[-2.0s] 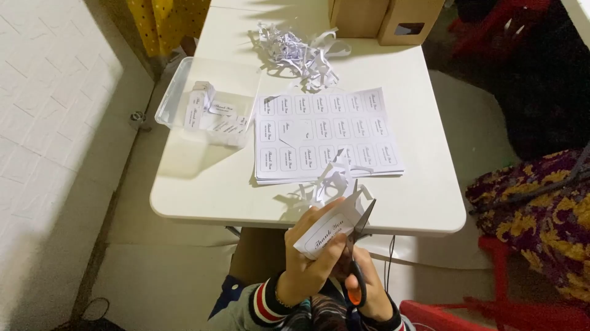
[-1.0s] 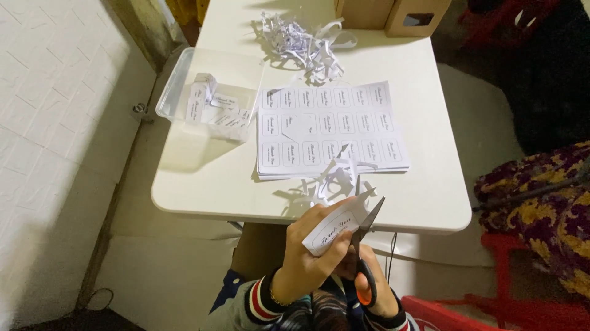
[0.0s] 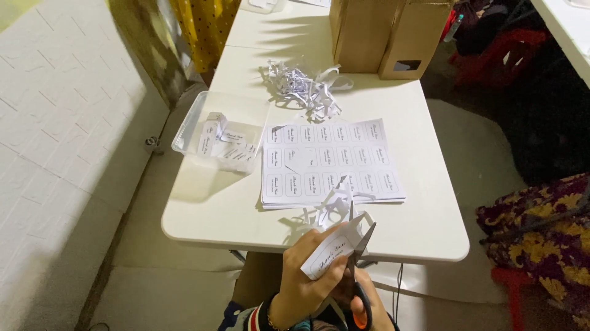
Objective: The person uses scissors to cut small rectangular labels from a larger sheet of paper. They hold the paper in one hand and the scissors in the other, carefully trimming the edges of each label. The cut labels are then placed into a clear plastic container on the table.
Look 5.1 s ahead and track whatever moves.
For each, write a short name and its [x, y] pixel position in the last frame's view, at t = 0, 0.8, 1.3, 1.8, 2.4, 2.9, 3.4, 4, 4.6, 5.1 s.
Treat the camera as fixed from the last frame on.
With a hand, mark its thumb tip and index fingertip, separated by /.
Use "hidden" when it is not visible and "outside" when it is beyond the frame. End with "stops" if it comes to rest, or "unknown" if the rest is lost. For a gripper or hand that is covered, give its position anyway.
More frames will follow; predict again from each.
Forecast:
black and orange scissors: [353, 265] [353, 273] [356, 272] [341, 271] [348, 278] [350, 279] [349, 277] [348, 276] [338, 276] [339, 275]
white Thank You paper label: [332, 251] [329, 256] [336, 255] [318, 250] [326, 253] [327, 255] [327, 256] [325, 256] [316, 256] [316, 257]
left hand: [342, 257]/[342, 224] [341, 261]/[339, 240] [350, 291]/[339, 227] [339, 254]/[330, 236] [346, 254]/[325, 266] [348, 259]/[337, 261] [345, 258]/[327, 267] [338, 260]/[326, 267] [330, 259]/[320, 267] [331, 261]/[322, 269]
right hand: [355, 295]/[327, 264] [353, 304]/[323, 270] [361, 305]/[332, 285] [333, 295]/[313, 273] [348, 303]/[318, 289] [353, 308]/[332, 301] [353, 306]/[335, 302] [350, 304]/[338, 302] [344, 302]/[329, 302] [343, 307]/[330, 304]

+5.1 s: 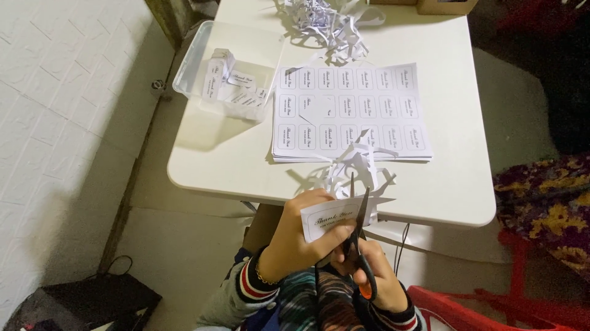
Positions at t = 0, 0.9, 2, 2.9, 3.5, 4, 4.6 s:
black and orange scissors: [356, 237] [356, 238] [347, 229] [349, 212] [346, 228] [338, 213] [350, 163]
white Thank You paper label: [332, 218] [332, 218] [325, 208] [331, 186] [324, 203] [320, 190] [305, 108]
left hand: [349, 223]/[338, 231] [351, 225]/[338, 230] [344, 212]/[327, 220] [347, 188]/[334, 200] [336, 203]/[332, 217] [341, 188]/[334, 195] [333, 95]/[341, 98]
right hand: [359, 272]/[343, 265] [355, 271]/[344, 267] [347, 259]/[336, 259] [346, 236]/[337, 242] [336, 257]/[331, 255] [329, 241]/[322, 235] [345, 177]/[328, 167]

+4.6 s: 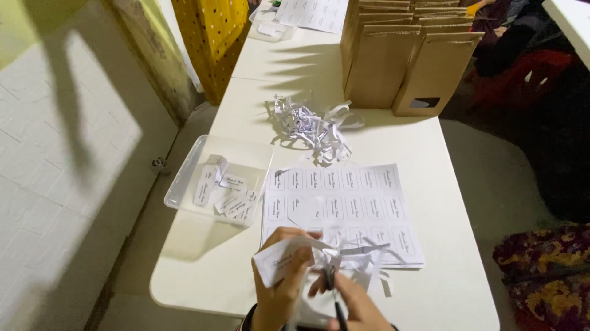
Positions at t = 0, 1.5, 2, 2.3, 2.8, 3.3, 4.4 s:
black and orange scissors: [334, 294] [350, 297] [347, 316] [346, 327] outside outside outside
white Thank You paper label: [281, 259] [291, 326] [271, 296] [271, 298] [284, 300] [292, 311] [296, 327]
left hand: [307, 248]/[317, 243] [304, 328]/[311, 326] [286, 298]/[295, 290] [286, 297]/[293, 288] [304, 304]/[309, 301] [309, 311]/[316, 314] outside
right hand: [327, 321]/[313, 292] [342, 326]/[330, 286] unknown

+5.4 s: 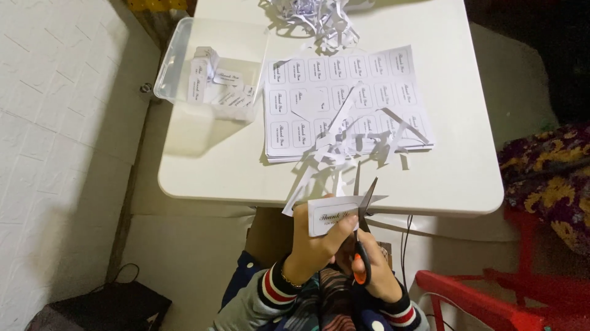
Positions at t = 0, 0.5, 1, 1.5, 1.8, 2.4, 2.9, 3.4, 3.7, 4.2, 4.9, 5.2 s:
black and orange scissors: [360, 222] [361, 228] [361, 229] [359, 230] [355, 232] [356, 235] [356, 237] [355, 239] [357, 240] [357, 239] [354, 233] [342, 240]
white Thank You paper label: [333, 216] [335, 219] [335, 222] [330, 221] [326, 216] [326, 224] [327, 226] [324, 223] [326, 221] [326, 221] [326, 207] [319, 208]
left hand: [355, 216]/[347, 226] [354, 218]/[350, 229] [354, 220]/[352, 229] [350, 220]/[346, 233] [342, 222]/[342, 237] [346, 224]/[343, 232] [348, 227]/[348, 232] [348, 228]/[343, 235] [348, 230]/[340, 239] [348, 230]/[333, 241] [341, 229]/[343, 222] [328, 215]/[327, 223]
right hand: [361, 264]/[334, 252] [365, 268]/[336, 231] [365, 268]/[340, 242] [364, 270]/[337, 241] [360, 271]/[338, 260] [361, 275]/[338, 263] [362, 277]/[342, 265] [361, 280]/[343, 266] [365, 282]/[347, 268] [364, 282]/[347, 268] [352, 271]/[340, 261] [343, 276]/[334, 263]

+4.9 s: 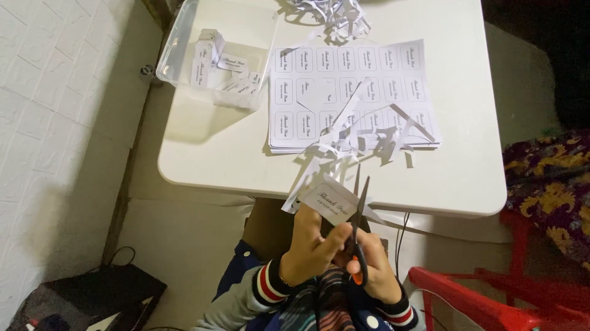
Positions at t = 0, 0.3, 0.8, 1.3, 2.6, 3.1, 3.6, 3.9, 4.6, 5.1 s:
black and orange scissors: [356, 227] [344, 234] [353, 237] [355, 233] [353, 230] [364, 224] [356, 230] [358, 232] [349, 238] [353, 237]
white Thank You paper label: [330, 200] [322, 200] [339, 213] [340, 212] [334, 200] [352, 198] [344, 207] [342, 209] [339, 211] [344, 210]
left hand: [345, 223]/[346, 216] [332, 208]/[330, 216] [342, 216]/[333, 225] [345, 216]/[338, 222] [335, 209]/[335, 218] [359, 207]/[355, 214] [349, 215]/[342, 228] [347, 213]/[332, 233] [339, 227]/[319, 235] [344, 220]/[334, 227]
right hand: [353, 266]/[340, 254] [344, 271]/[334, 256] [363, 276]/[333, 261] [364, 275]/[330, 249] [359, 268]/[323, 230] [369, 263]/[333, 232] [361, 268]/[332, 228] [360, 271]/[335, 225] [357, 280]/[333, 261] [365, 278]/[339, 261]

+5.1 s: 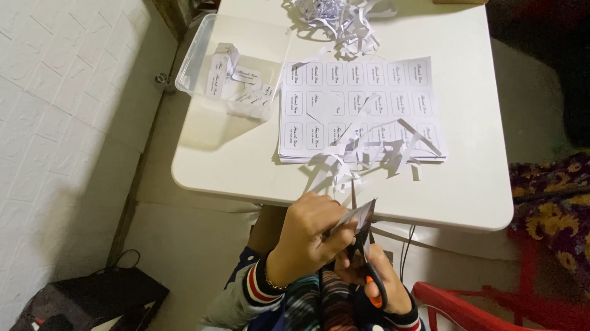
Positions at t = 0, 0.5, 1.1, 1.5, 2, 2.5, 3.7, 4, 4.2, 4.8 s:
white Thank You paper label: [354, 219] [358, 221] [356, 211] [351, 210] [352, 210] [349, 205] [348, 209] [349, 210] [348, 208] [344, 214]
left hand: [354, 228]/[343, 236] [359, 228]/[342, 238] [356, 218]/[343, 231] [351, 219]/[328, 233] [354, 215]/[335, 234] [352, 211]/[336, 230] [352, 217]/[338, 237] [354, 216]/[336, 234] [353, 216]/[334, 233] [350, 219]/[343, 235]
right hand: [373, 286]/[346, 270] [377, 286]/[346, 267] [375, 275]/[346, 264] [371, 278]/[346, 267] [374, 277]/[350, 271] [371, 273]/[351, 270] [367, 277]/[353, 276] [366, 277]/[353, 274] [367, 278]/[351, 274] [363, 282]/[348, 275]

